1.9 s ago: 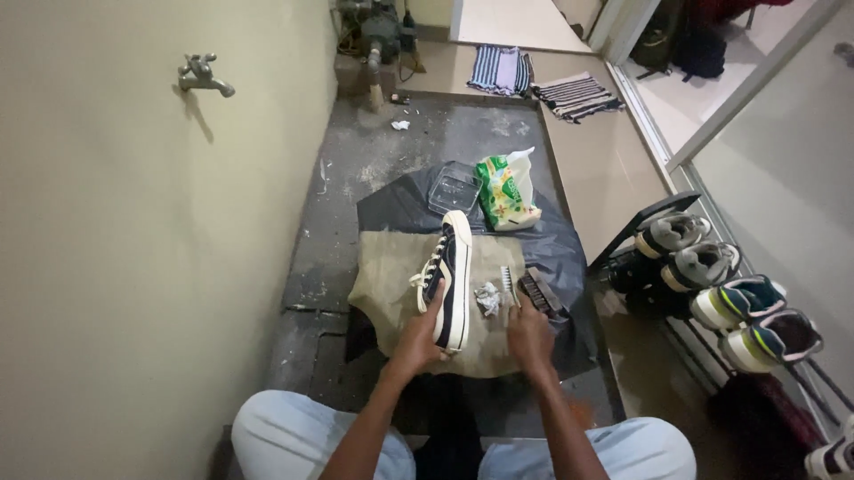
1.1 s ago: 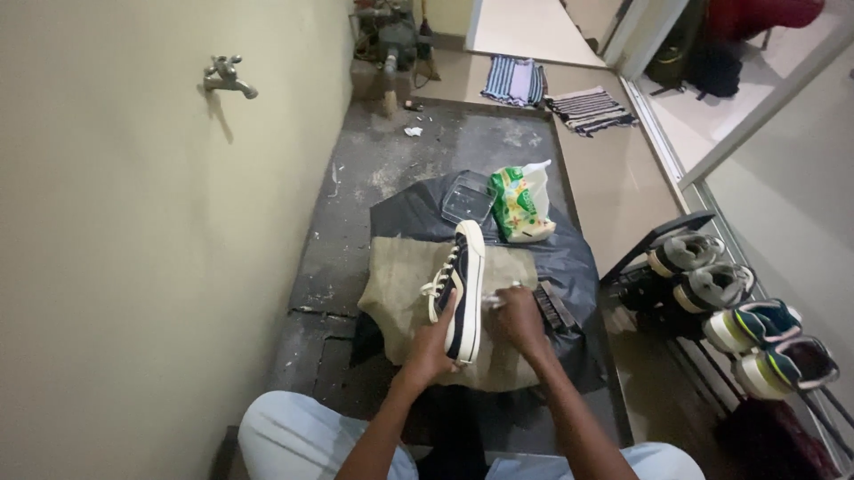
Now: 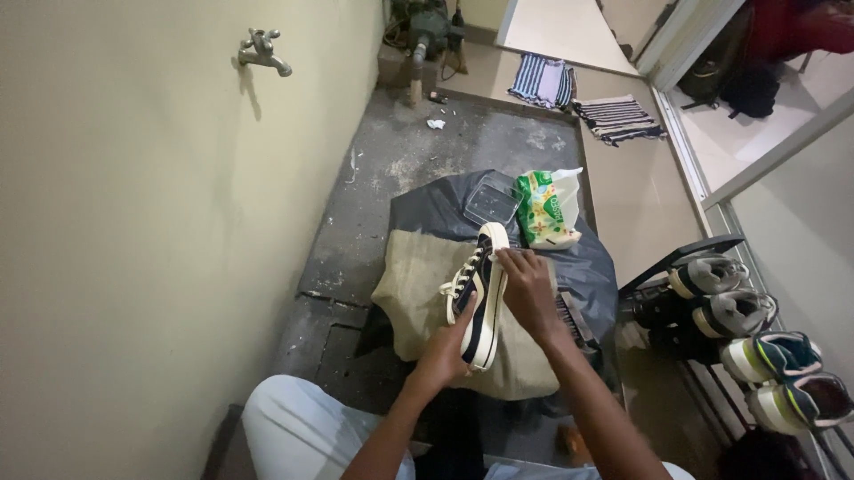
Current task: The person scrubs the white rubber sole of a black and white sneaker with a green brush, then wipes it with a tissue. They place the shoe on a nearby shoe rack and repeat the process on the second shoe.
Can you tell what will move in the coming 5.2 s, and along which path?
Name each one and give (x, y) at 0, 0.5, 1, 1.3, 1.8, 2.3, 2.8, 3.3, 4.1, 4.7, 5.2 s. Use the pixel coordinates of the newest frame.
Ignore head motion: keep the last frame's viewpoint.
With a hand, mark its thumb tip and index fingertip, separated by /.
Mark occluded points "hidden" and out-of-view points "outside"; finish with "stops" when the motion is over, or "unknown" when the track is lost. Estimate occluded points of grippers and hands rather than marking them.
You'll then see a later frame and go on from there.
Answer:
green scrub brush: (549, 317) (549, 317) (549, 317) (549, 317) (549, 317) (549, 317) (549, 317) (549, 317) (549, 317) (556, 323) (526, 201)
crumpled white tissue: (495, 253) (489, 266) (488, 285) (487, 303) (485, 348) (515, 262) (495, 267) (492, 329) (521, 340) (513, 320) (513, 320)
left hand: (471, 380)/(473, 293) (471, 380)/(472, 294) (466, 373)/(473, 294) (469, 371)/(474, 296) (475, 357)/(472, 293) (468, 378)/(476, 296) (470, 379)/(473, 295) (471, 375)/(476, 296) (475, 384)/(476, 301) (468, 338)/(452, 333) (460, 344)/(452, 336)
right hand: (512, 273)/(494, 251) (494, 281)/(487, 265) (493, 302)/(485, 285) (492, 325)/(483, 307) (488, 379)/(480, 349) (514, 276)/(506, 264) (496, 284)/(488, 274) (492, 345)/(483, 331) (525, 356)/(526, 335) (559, 340)/(561, 336) (543, 221)/(535, 212)

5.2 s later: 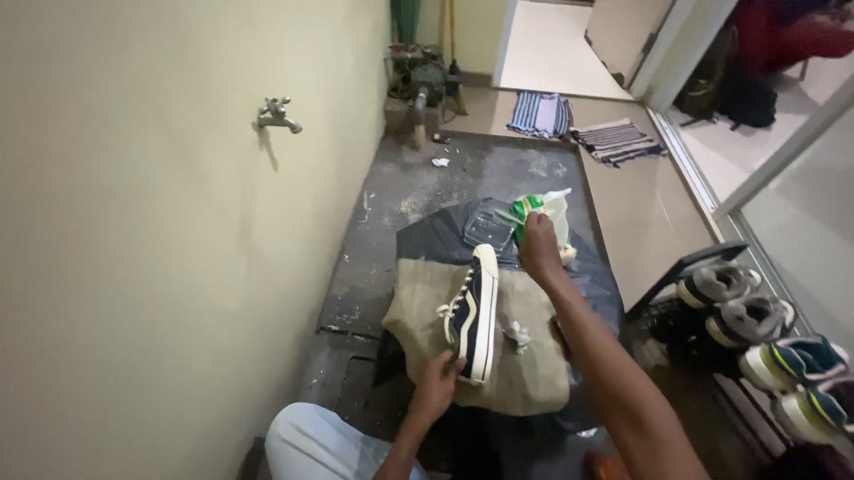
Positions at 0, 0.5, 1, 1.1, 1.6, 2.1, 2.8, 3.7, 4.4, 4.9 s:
black and white sneaker: (474, 313) (472, 310) (475, 312) (482, 310) (509, 294) (528, 309) (523, 312) (480, 287) (473, 293) (476, 294)
green scrub brush: (511, 219) (500, 226) (517, 240) (527, 251) (578, 282) (585, 290) (560, 290) (493, 311) (513, 272) (499, 300)
left hand: (463, 357)/(458, 353) (463, 354)/(465, 359) (467, 357)/(465, 366) (475, 353)/(459, 367) (510, 277)/(507, 284) (526, 278)/(520, 294) (511, 278)/(508, 298) (454, 248)/(461, 266) (451, 241)/(456, 269) (455, 239)/(462, 267)
right hand: (535, 237)/(526, 230) (518, 235)/(509, 226) (536, 264)/(536, 255) (541, 277)/(539, 266) (579, 315)/(579, 299) (584, 332)/(596, 296) (559, 334)/(568, 303) (491, 347)/(493, 321) (523, 298)/(519, 299) (514, 311)/(513, 321)

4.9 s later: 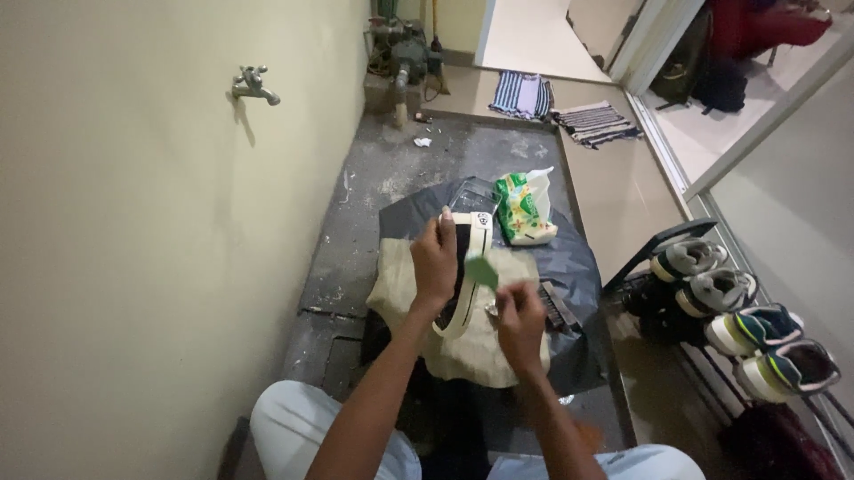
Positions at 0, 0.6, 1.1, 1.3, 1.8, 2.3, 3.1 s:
green scrub brush: (486, 276) (484, 291) (471, 328) (479, 285) (495, 228) (470, 319) (527, 311)
right hand: (500, 286)/(499, 296) (499, 302)/(497, 313) (488, 333)/(485, 340) (498, 294)/(497, 303) (509, 245)/(506, 256) (487, 325)/(487, 333) (534, 327)/(547, 326)

